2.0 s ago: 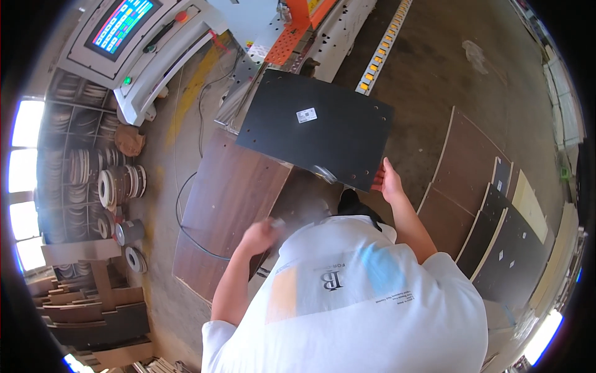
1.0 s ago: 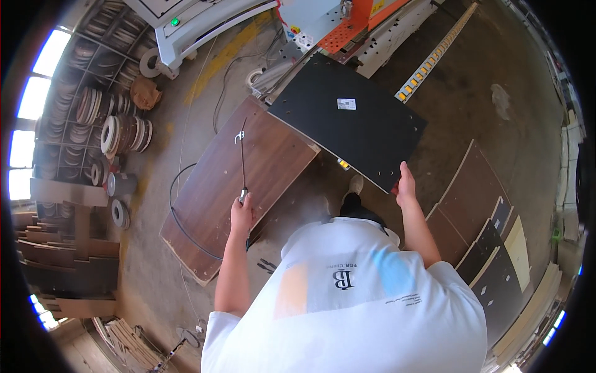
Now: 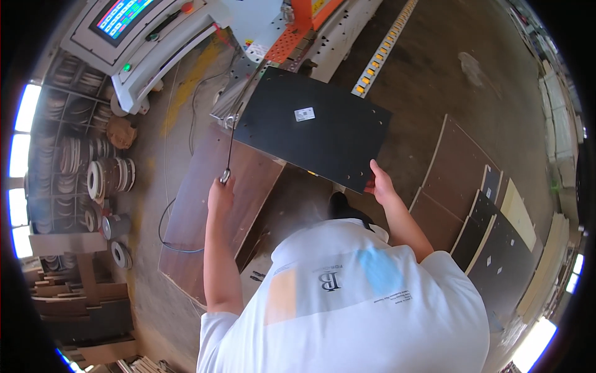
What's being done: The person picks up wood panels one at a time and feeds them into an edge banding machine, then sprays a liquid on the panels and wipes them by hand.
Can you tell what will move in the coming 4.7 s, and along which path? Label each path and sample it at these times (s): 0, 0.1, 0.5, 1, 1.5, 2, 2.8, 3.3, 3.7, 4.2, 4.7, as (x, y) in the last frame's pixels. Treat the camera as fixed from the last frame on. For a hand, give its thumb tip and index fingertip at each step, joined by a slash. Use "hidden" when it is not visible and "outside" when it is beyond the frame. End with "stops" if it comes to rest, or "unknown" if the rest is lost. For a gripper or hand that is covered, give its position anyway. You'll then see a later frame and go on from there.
small black wood panel: (313, 126) (310, 125) (312, 125) (308, 117) (324, 94) (343, 61) (402, 1) stops
small black wood panel: (494, 261) (494, 261) (494, 261) (494, 261) (494, 261) (494, 261) (494, 261) (497, 271) (495, 275) (500, 282) (438, 209)
metal spray wand with hose: (228, 160) (238, 147) (302, 200) (233, 192) (265, 192) (284, 191) (346, 235) (363, 261) (372, 260) (366, 250) (301, 212)
left hand: (233, 177)/(229, 184) (246, 161)/(240, 167) (291, 213)/(281, 207) (237, 209)/(235, 213) (270, 211)/(265, 214) (285, 210)/(273, 206) (337, 246)/(331, 235) (357, 274)/(347, 263) (365, 274)/(356, 265) (358, 267)/(349, 259) (305, 235)/(305, 235)
right hand: (374, 160)/(365, 167) (374, 160)/(366, 167) (384, 160)/(369, 164) (352, 147)/(350, 149) (367, 111)/(364, 116) (395, 109)/(391, 109) (430, 272)/(426, 268) (455, 282)/(449, 284) (452, 286)/(450, 285) (458, 282)/(458, 278) (427, 248)/(421, 237)

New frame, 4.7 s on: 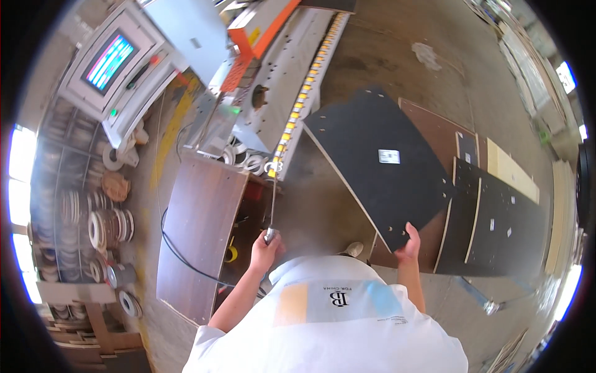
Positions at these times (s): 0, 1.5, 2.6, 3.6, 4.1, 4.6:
small black wood panel: (382, 163) (266, 133) (266, 131) (262, 126) (281, 94) (371, 17)
metal spray wand with hose: (272, 214) (241, 191) (232, 200) (226, 204) (244, 204) (275, 204)
left hand: (280, 235)/(281, 236) (239, 204)/(234, 210) (238, 205)/(239, 214) (235, 219)/(234, 224) (252, 221)/(248, 226) (269, 220)/(261, 216)
right hand: (409, 223)/(401, 215) (333, 155)/(322, 164) (325, 143)/(324, 145) (306, 149)/(307, 154) (318, 108)/(317, 115) (359, 136)/(352, 139)

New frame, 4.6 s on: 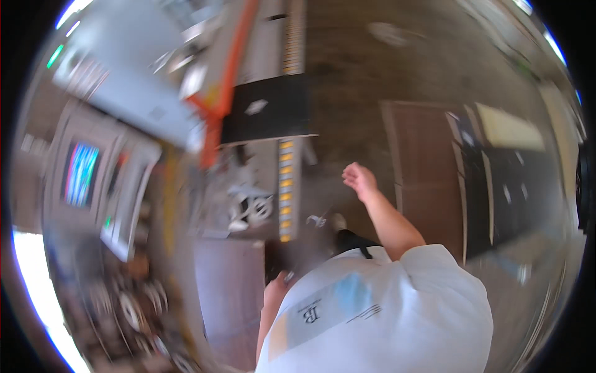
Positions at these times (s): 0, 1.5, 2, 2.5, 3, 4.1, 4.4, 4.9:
small black wood panel: (507, 194) (504, 195) (506, 194) (505, 209) (498, 202) (264, 206) stops
metal spray wand with hose: (296, 261) (370, 282) (364, 283) (372, 279) (368, 267) (241, 260) (230, 234) (290, 271)
left hand: (297, 279)/(287, 275) (362, 301)/(355, 291) (359, 298)/(352, 291) (364, 295)/(359, 289) (366, 283)/(357, 277) (251, 276)/(250, 282) (243, 245)/(243, 251) (274, 283)/(269, 284)
right hand: (355, 162)/(350, 167) (485, 240)/(482, 249) (489, 233)/(487, 247) (493, 246)/(487, 246) (486, 242)/(484, 235) (329, 194)/(327, 192) (343, 198)/(336, 207) (342, 192)/(334, 203)

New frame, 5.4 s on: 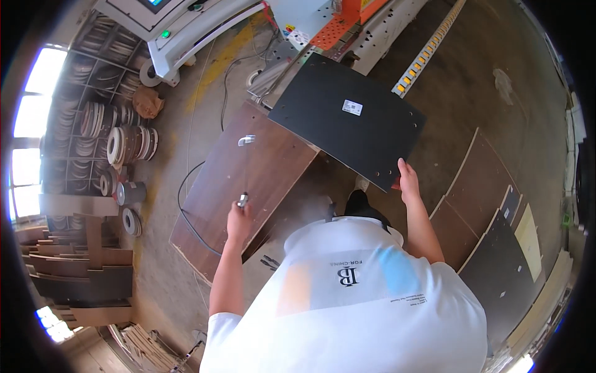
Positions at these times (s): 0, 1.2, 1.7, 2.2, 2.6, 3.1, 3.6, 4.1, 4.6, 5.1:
small black wood panel: (347, 118) (350, 117) (343, 109) (361, 82) (380, 60) outside stops
metal spray wand with hose: (244, 184) (268, 191) (279, 150) (310, 154) (352, 156) (421, 196) (443, 257) (382, 157) (167, 61) (166, 63)
left hand: (257, 208)/(249, 210) (265, 204)/(262, 207) (273, 177)/(266, 180) (301, 189)/(290, 189) (323, 190)/(316, 182) (370, 190)/(370, 177) (409, 234)/(410, 222) (338, 142)/(332, 134) (185, 61)/(178, 66) (168, 66)/(163, 74)
right hand: (400, 158)/(393, 162) (406, 158)/(396, 164) (384, 142)/(379, 146) (403, 104)/(399, 110) (427, 100)/(421, 101) (414, 265)/(410, 264) (348, 281)/(351, 281) (400, 253)/(394, 257) (411, 224)/(407, 227) (402, 234)/(399, 238)

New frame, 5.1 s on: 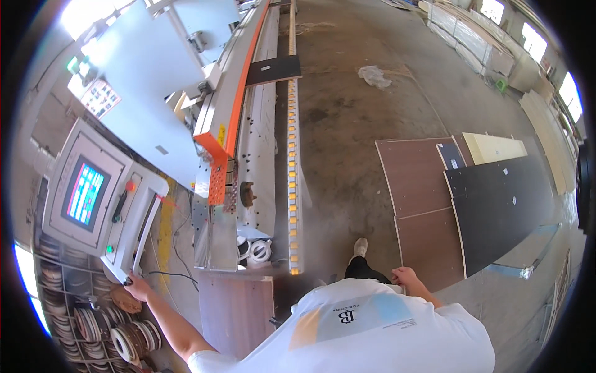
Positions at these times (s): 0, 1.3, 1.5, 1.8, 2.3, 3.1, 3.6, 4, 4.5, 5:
long narrow black panel: (494, 172) (492, 163) (489, 157) (479, 153) (423, 169) (368, 182) (354, 187) (348, 185) (343, 140) (423, 90)
left hand: (129, 272)/(129, 279) (356, 219)/(354, 220) (379, 201)/(379, 200) (385, 190)/(381, 191) (272, 210)/(289, 203) (269, 209)/(255, 219) (254, 213)/(240, 225) (255, 205)/(241, 216) (255, 173)/(241, 183) (302, 219)/(296, 216)
right hand: (394, 269)/(394, 274) (448, 190)/(442, 189) (429, 189)/(423, 188) (384, 201)/(375, 203) (473, 195)/(457, 193) (440, 185)/(438, 197) (432, 210)/(442, 198) (435, 210)/(440, 198) (429, 155)/(420, 161) (396, 167)/(394, 171)

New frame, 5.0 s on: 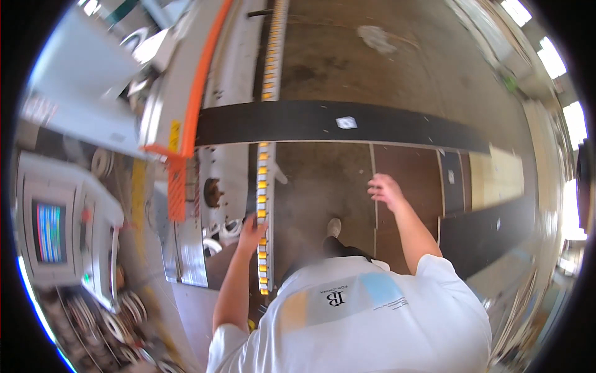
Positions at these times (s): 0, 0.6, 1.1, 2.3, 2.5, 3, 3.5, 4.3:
large wide black panel: (486, 235) (486, 235) (478, 252) (465, 266) (465, 266) (459, 274) (437, 295) (300, 322)
left hand: (264, 224)/(259, 218) (253, 244)/(249, 240) (254, 233)/(252, 231) (376, 244)/(375, 247) (366, 244)/(363, 246) (334, 244)/(335, 245) (261, 258)/(266, 254) (200, 271)/(194, 268)
right hand: (377, 175)/(375, 176) (397, 275)/(393, 277) (419, 289)/(413, 291) (379, 275)/(369, 273) (366, 275)/(360, 276) (440, 280)/(433, 275) (436, 283)/(430, 276) (387, 286)/(381, 277)

